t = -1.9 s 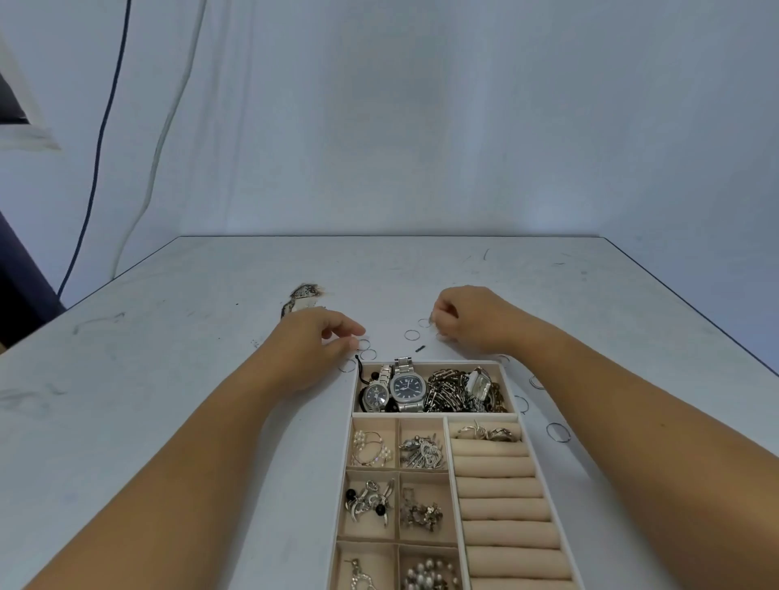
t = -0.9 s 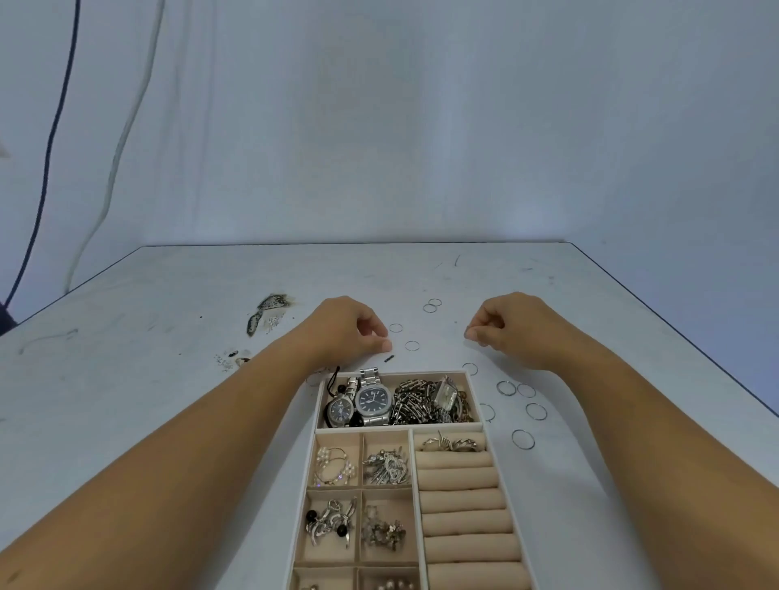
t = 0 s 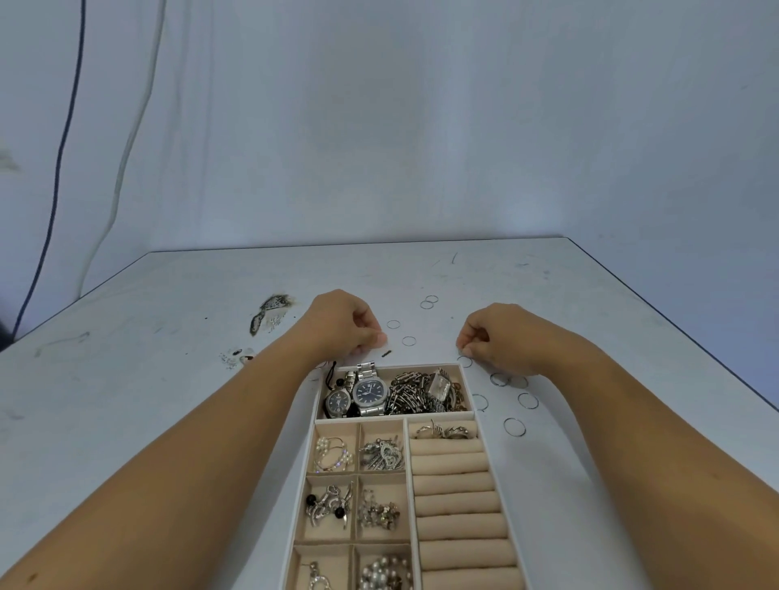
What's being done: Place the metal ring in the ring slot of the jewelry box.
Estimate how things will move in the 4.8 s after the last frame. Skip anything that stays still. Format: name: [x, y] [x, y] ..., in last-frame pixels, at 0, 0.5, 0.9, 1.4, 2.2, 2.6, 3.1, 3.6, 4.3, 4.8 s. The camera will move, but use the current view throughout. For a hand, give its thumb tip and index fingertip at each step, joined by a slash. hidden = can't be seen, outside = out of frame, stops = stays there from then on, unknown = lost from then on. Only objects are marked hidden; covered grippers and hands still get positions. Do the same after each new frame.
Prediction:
thin metal ring: [382, 339] [396, 367] [418, 431] [436, 441] [432, 449] [430, 453] stops
thin metal ring: [461, 352] [430, 356] [454, 428] [456, 433] [453, 423] [458, 431] [441, 428] [378, 449] hidden hidden
left hand: [386, 338]/[377, 338] [401, 367]/[390, 368] [422, 430]/[416, 432] [439, 441]/[440, 433] [439, 450]/[433, 442] [434, 446]/[425, 452] [396, 428]/[394, 418] [344, 441]/[348, 432] [347, 431]/[345, 437] [488, 364]/[483, 351]
right hand: [463, 347]/[458, 349] [431, 353]/[429, 355] [455, 429]/[450, 428] [463, 437]/[454, 435] [461, 427]/[452, 422] [461, 432]/[452, 430] [442, 424]/[434, 419] [370, 447]/[375, 451] [381, 449]/[375, 438] [523, 375]/[521, 365]

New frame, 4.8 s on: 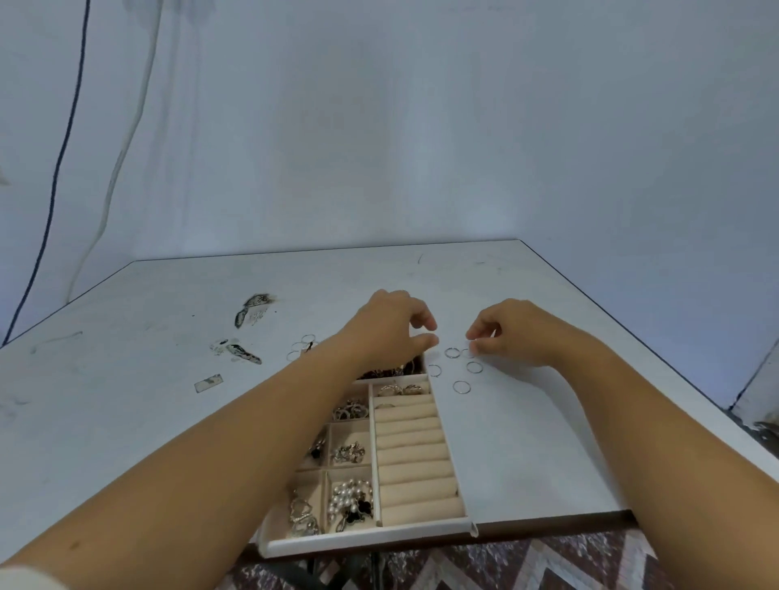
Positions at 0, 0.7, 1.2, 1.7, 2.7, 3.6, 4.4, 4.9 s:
thin metal hoop ring: [453, 353] [458, 351] [416, 346] [393, 386] [386, 394] [415, 401] hidden hidden
thin metal hoop ring: [470, 353] [466, 351] [453, 347] [410, 387] [407, 392] [434, 373] [383, 417] hidden
left hand: [439, 336]/[436, 327] [460, 353]/[455, 344] [411, 345]/[414, 348] [387, 387]/[394, 381] [382, 394]/[386, 392] [418, 401]/[421, 393] [362, 377]/[366, 368] [365, 376]/[366, 368]
right hand: [469, 346]/[469, 339] [461, 349]/[474, 354] [451, 344]/[452, 340] [413, 386]/[408, 384] [410, 389]/[405, 389] [433, 364]/[430, 360] [383, 412]/[386, 403] [402, 395]/[392, 384]

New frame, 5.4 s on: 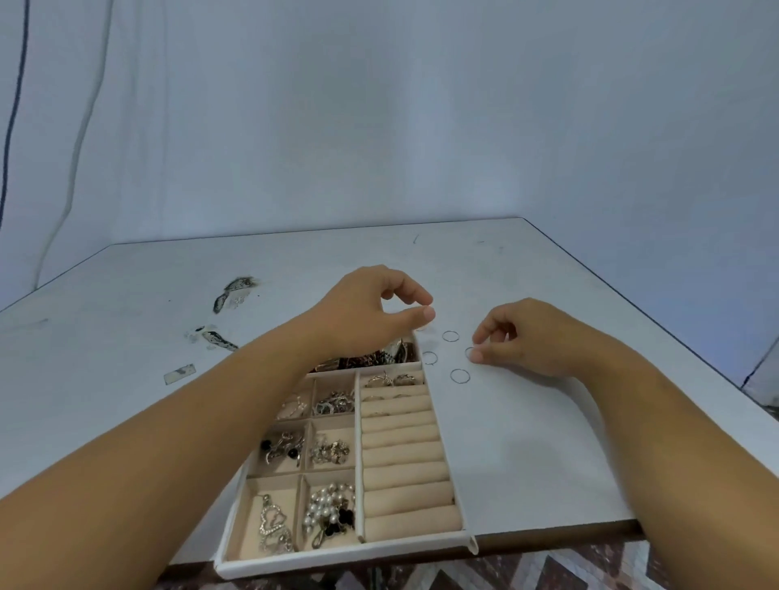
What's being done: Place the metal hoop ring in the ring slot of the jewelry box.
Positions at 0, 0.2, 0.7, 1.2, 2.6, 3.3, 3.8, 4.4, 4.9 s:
thin metal hoop ring: [450, 336] [450, 336] [450, 336] [456, 337] [409, 408] hidden hidden hidden hidden
thin metal hoop ring: [472, 354] [470, 352] [479, 338] [484, 333] [439, 382] [405, 401] [368, 425] [376, 428] [376, 428]
left hand: [435, 307]/[434, 302] [444, 314]/[445, 300] [457, 336]/[456, 317] [461, 340]/[451, 334] [413, 410]/[404, 408] [357, 354]/[363, 344] [346, 358]/[351, 347] [353, 360]/[358, 343] [365, 357]/[367, 337]
right hand: [466, 356]/[476, 346] [463, 350]/[470, 345] [473, 338]/[483, 330] [481, 330]/[484, 325] [436, 379]/[437, 370] [407, 398]/[408, 390] [373, 424]/[370, 416] [422, 339]/[422, 337] [447, 381]/[457, 367]

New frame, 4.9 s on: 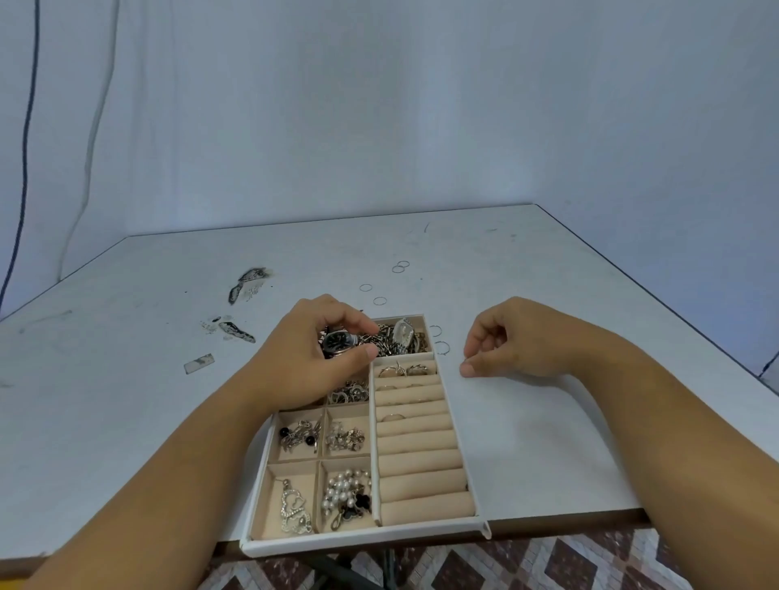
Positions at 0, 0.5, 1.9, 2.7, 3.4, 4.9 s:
thin metal hoop ring: [467, 370] [483, 367] [485, 348] [440, 351] [423, 410] [433, 423]
thin metal hoop ring: [442, 348] [442, 348] [442, 349] [386, 364] [390, 419] [401, 428]
left hand: [378, 347]/[380, 328] [421, 311]/[421, 301] [451, 350]/[415, 330] [385, 354]/[381, 362] [391, 422]/[385, 411] [396, 428]/[394, 419]
right hand: [459, 371]/[469, 357] [469, 356]/[477, 351] [479, 352]/[492, 342] [438, 345]/[433, 341] [427, 409]/[424, 402] [424, 420]/[422, 418]

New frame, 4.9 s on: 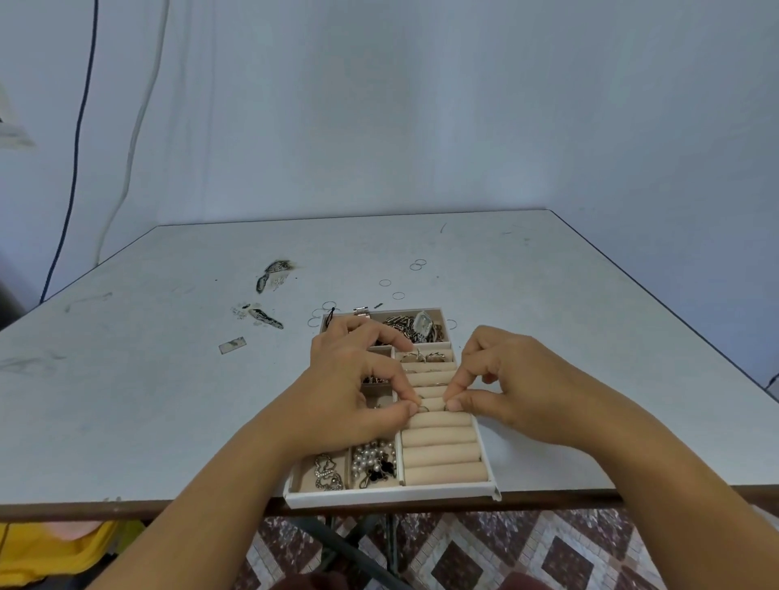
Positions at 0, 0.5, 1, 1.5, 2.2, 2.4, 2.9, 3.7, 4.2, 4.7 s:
thin metal hoop ring: [450, 324] [450, 324] [451, 306] [447, 283] [455, 278] [456, 281] [454, 391] [470, 384] [453, 404] [407, 425]
thin metal hoop ring: [399, 296] [399, 296] [399, 296] [399, 296] [407, 285] [405, 284] [410, 393] [448, 389] hidden hidden
left hand: [418, 407]/[416, 400] [402, 307]/[407, 294] [394, 286]/[395, 277] [410, 293]/[408, 283] [413, 286]/[400, 282] [410, 291]/[398, 283] [407, 395]/[416, 388] [450, 385]/[448, 387] [403, 382]/[411, 370] [378, 397]/[383, 375]
right hand: [443, 402]/[441, 401] [450, 323]/[450, 311] [447, 314]/[453, 310] [445, 292]/[446, 285] [455, 283]/[452, 279] [453, 283]/[452, 282] [459, 390]/[453, 381] [476, 381]/[472, 376] [459, 401]/[452, 392] [415, 420]/[408, 416]

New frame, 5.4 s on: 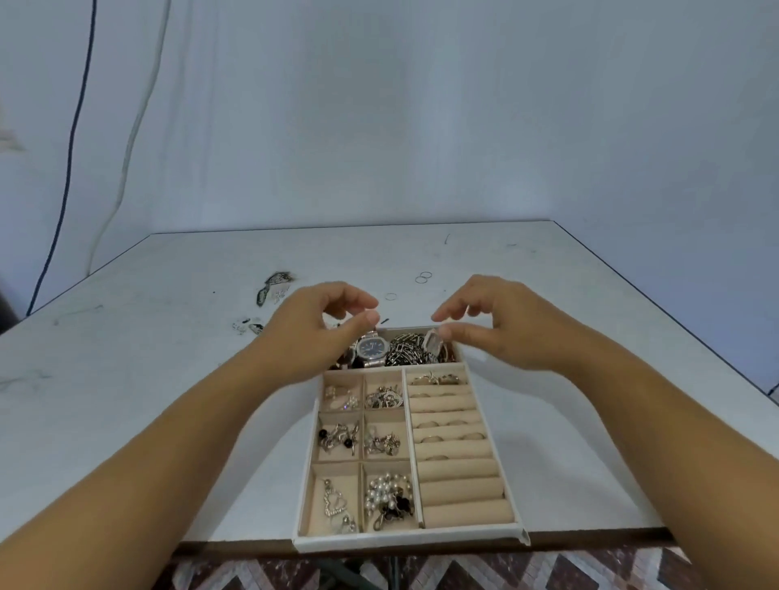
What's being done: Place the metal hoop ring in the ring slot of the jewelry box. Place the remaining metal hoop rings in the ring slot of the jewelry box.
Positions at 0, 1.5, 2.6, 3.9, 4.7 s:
thin metal hoop ring: [391, 296] [388, 305] [448, 445] [445, 476] hidden
thin metal hoop ring: [421, 280] [428, 303] [477, 436] [474, 440] hidden
thin metal hoop ring: [426, 275] [429, 308] [435, 324] [435, 324] [426, 310]
left hand: [378, 313]/[379, 305] [390, 300]/[382, 296] [450, 446]/[452, 443] [449, 477]/[447, 473] [345, 293]/[355, 288]
right hand: [437, 327]/[430, 319] [424, 295]/[430, 303] [479, 430]/[476, 428] [472, 446]/[467, 433] [425, 304]/[428, 306]

